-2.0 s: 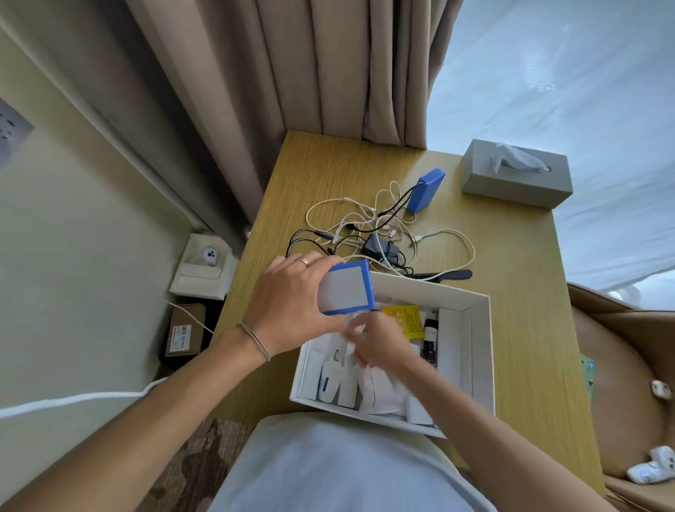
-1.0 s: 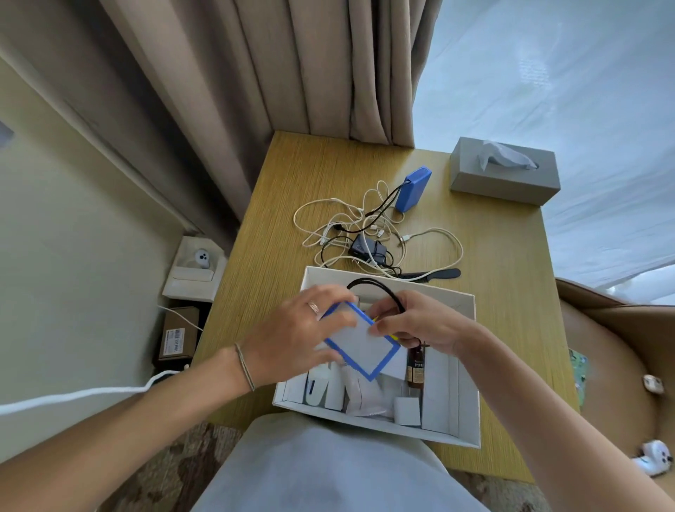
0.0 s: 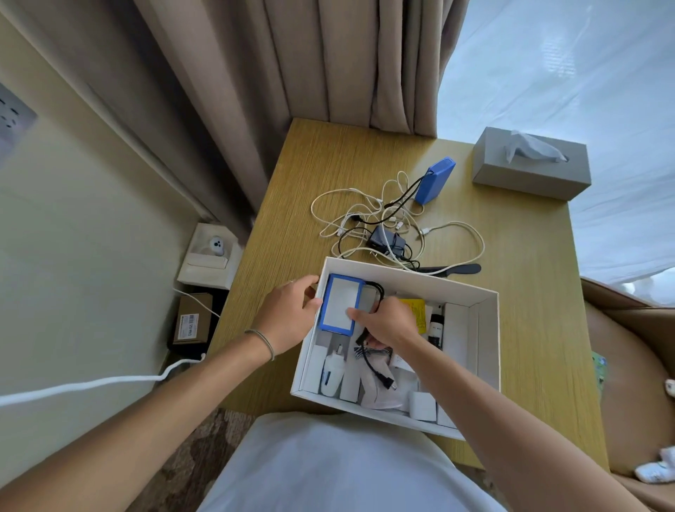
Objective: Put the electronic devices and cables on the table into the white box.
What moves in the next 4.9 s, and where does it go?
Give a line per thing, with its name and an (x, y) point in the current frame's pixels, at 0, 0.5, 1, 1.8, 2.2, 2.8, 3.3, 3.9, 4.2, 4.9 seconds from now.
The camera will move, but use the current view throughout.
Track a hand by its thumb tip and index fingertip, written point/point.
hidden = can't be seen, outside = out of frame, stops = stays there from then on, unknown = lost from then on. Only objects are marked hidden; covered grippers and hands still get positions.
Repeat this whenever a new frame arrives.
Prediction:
black power adapter with cord: (387, 242) (387, 242) (387, 242) (410, 242) (417, 216) (404, 214) (392, 217) (387, 214) (385, 221) (402, 286)
left hand: (318, 295)/(318, 273) (344, 256)/(353, 236) (401, 233)/(411, 235) (409, 250)/(410, 225) (429, 224)/(417, 202) (427, 167)/(427, 190) (390, 185)/(414, 183) (397, 202)/(384, 174) (376, 202)/(375, 196) (404, 260)/(411, 243)
right hand: (349, 309)/(368, 335) (396, 279)/(406, 299) (443, 232)/(437, 240) (473, 247)/(467, 255) (484, 236)/(483, 217) (411, 242)/(409, 205) (438, 221)/(430, 244) (398, 268)/(385, 289) (424, 264)/(406, 279) (432, 247)/(442, 262)

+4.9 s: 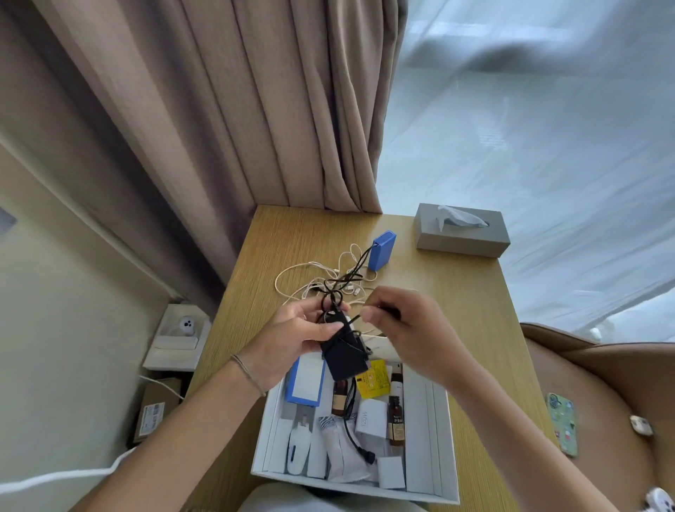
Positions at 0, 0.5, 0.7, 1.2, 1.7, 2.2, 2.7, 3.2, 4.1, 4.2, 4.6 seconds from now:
black power adapter with cord: (343, 348) (351, 318) (352, 324) (383, 349) (375, 381) (379, 374) stops
black comb: (409, 320) (409, 320) (409, 320) (409, 320) (409, 320) (409, 320) (409, 320) (397, 326) (464, 268) (471, 275) (484, 301)
left hand: (340, 325)/(348, 309) (336, 323)/(344, 312) (337, 330)/(332, 314) (309, 355)/(321, 359) (286, 371)/(298, 365) (305, 369)/(317, 367) (336, 301)/(351, 300) (337, 302)/(352, 302) (429, 332)/(437, 340) (432, 338)/(437, 339) (425, 362)/(416, 343)
right hand: (360, 312)/(369, 324) (360, 341)/(349, 348) (354, 346)/(349, 349) (395, 339)/(385, 357) (376, 362)/(389, 383) (385, 361)/(397, 370) (407, 299)/(404, 302) (401, 332)/(399, 318) (452, 283)/(463, 282) (460, 287)/(469, 287) (475, 311)/(484, 311)

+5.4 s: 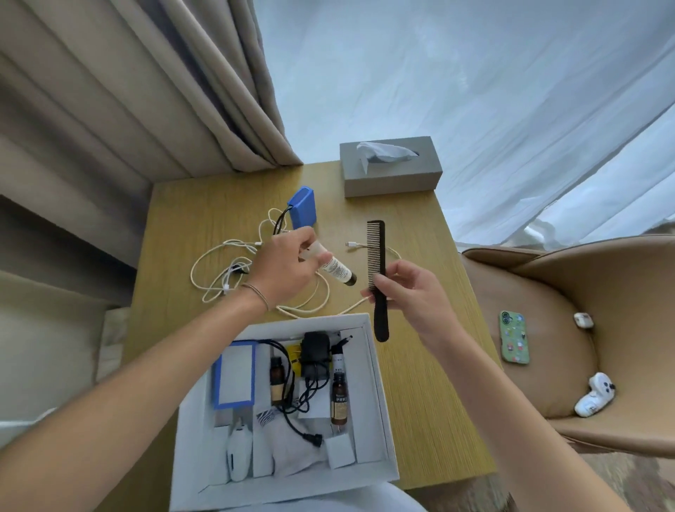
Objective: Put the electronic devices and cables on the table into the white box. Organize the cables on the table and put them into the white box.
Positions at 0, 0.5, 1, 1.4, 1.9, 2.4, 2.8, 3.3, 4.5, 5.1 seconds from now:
black comb: (378, 280) (308, 371) (283, 426) (294, 417) stops
white tube with black cap: (329, 264) (253, 318) (214, 371) (248, 415) (281, 440) (280, 431) stops
thick white charging cable: (353, 304) (353, 304) (353, 304) (353, 304) (353, 304) (353, 304) (353, 304) (363, 305) (196, 207) (173, 258)
left hand: (328, 253)/(311, 255) (219, 308)/(219, 313) (190, 375)/(192, 368) (234, 410)/(233, 406) (280, 424)/(280, 408) (263, 359)/(270, 358) (292, 289)/(298, 290) (320, 283)/(326, 286) (162, 119)/(210, 150) (113, 228)/(138, 214)
right hand: (374, 277)/(373, 283) (311, 353)/(314, 352) (285, 385)/(295, 406) (298, 374)/(298, 393) (311, 379)/(306, 389) (305, 335)/(303, 345) (361, 273)/(354, 274) (374, 296)/(371, 297) (225, 212)/(233, 210) (227, 230)/(232, 272)

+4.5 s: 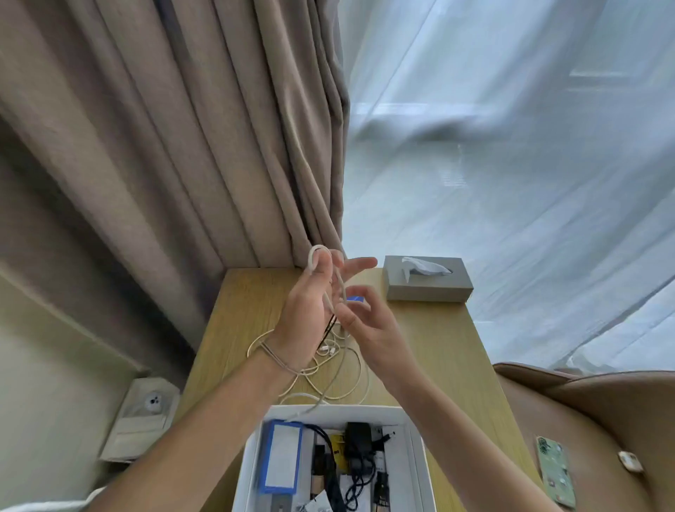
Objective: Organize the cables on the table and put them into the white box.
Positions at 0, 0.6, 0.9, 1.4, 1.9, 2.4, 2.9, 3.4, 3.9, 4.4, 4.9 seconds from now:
thick white charging cable: (329, 301) (317, 326) (319, 333) (295, 353) (266, 332) (278, 359) (328, 420) (316, 466) (378, 506) outside (352, 479)
left hand: (328, 249)/(355, 270) (300, 310)/(285, 300) (332, 347)/(317, 364) (302, 324)/(315, 337) (218, 295)/(238, 313) (256, 318)/(273, 341) (329, 411)/(348, 380) (322, 480)/(318, 463) outside/(367, 485) (388, 503)/(377, 473) (334, 368)/(339, 357)
right hand: (336, 305)/(336, 304) (335, 318)/(334, 350) (320, 324)/(334, 352) (308, 308)/(309, 327) (294, 403)/(283, 408) (297, 367)/(292, 399) (293, 379)/(307, 372) (343, 421)/(345, 394) (383, 438)/(379, 416) (390, 438)/(382, 421) (373, 365)/(366, 350)

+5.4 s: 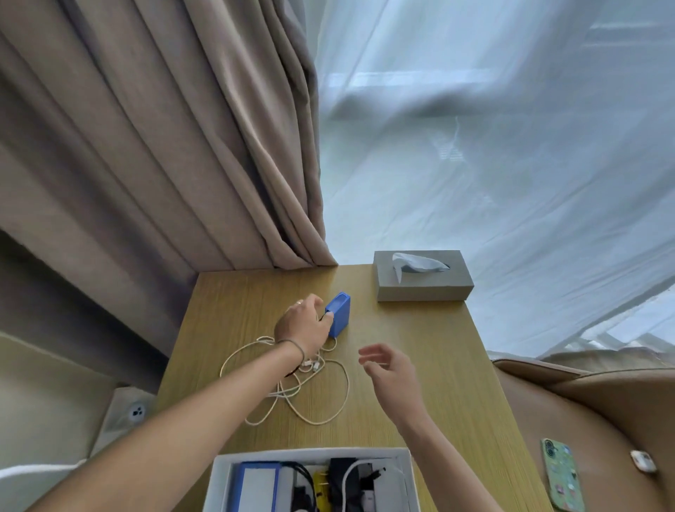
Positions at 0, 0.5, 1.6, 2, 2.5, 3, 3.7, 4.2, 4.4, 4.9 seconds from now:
plain blue battery pack: (339, 315) (339, 313) (279, 342) (270, 448) outside outside outside stops
white charging cable: (301, 378) (301, 378) (301, 378) (301, 378) (301, 378) (301, 378) (301, 378) (301, 378) (279, 361) (298, 361)
left hand: (328, 310)/(321, 305) (341, 306)/(327, 305) (245, 332)/(240, 354) (235, 466)/(256, 448) (209, 501)/(209, 472) outside/(207, 468) (234, 422)/(246, 413) (300, 376)/(308, 377) (315, 372)/(312, 370) (295, 336)/(296, 359)
right hand: (369, 365)/(357, 356) (393, 393)/(383, 388) (227, 476)/(224, 503) (293, 482)/(281, 483) (319, 509)/outside outside (303, 458)/(293, 466) (346, 387)/(332, 392) (356, 394)/(340, 398) (357, 388)/(341, 390)

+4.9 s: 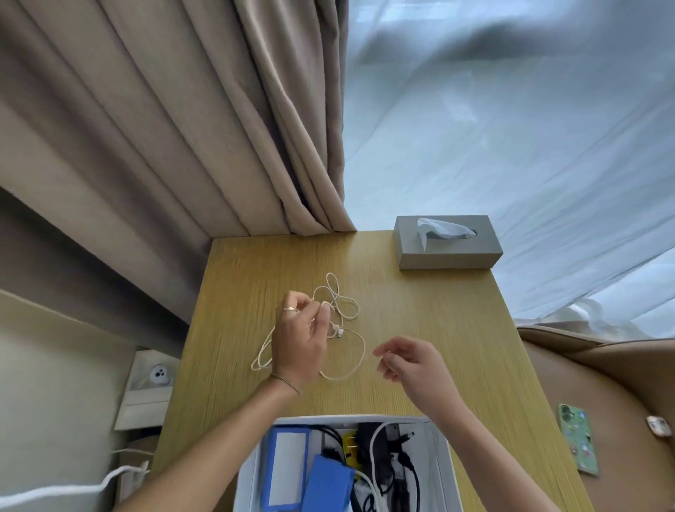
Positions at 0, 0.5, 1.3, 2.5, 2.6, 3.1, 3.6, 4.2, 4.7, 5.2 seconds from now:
white charging cable: (329, 329) (287, 287) (225, 376) (349, 509) (348, 505) (344, 483) stops
thin white cable: (322, 300) (322, 300) (322, 300) (322, 300) (322, 300) (322, 300) (322, 300) (329, 348) (325, 338) (284, 346)
left hand: (325, 304)/(327, 327) (270, 253)/(317, 278) (69, 311)/(111, 313) (260, 451)/(273, 455) (261, 451)/(274, 453) (262, 407)/(274, 396) (315, 379)/(291, 333) (296, 378)/(301, 337) (305, 349)/(313, 357) (273, 359)/(281, 338)
right hand: (389, 356)/(374, 359) (252, 319)/(277, 239) (339, 307)/(348, 345) (376, 494)/outside (380, 493)/(382, 508) (397, 438)/(353, 417) (353, 356)/(329, 353) (362, 352)/(343, 348) (360, 349)/(350, 313) (305, 357)/(301, 382)

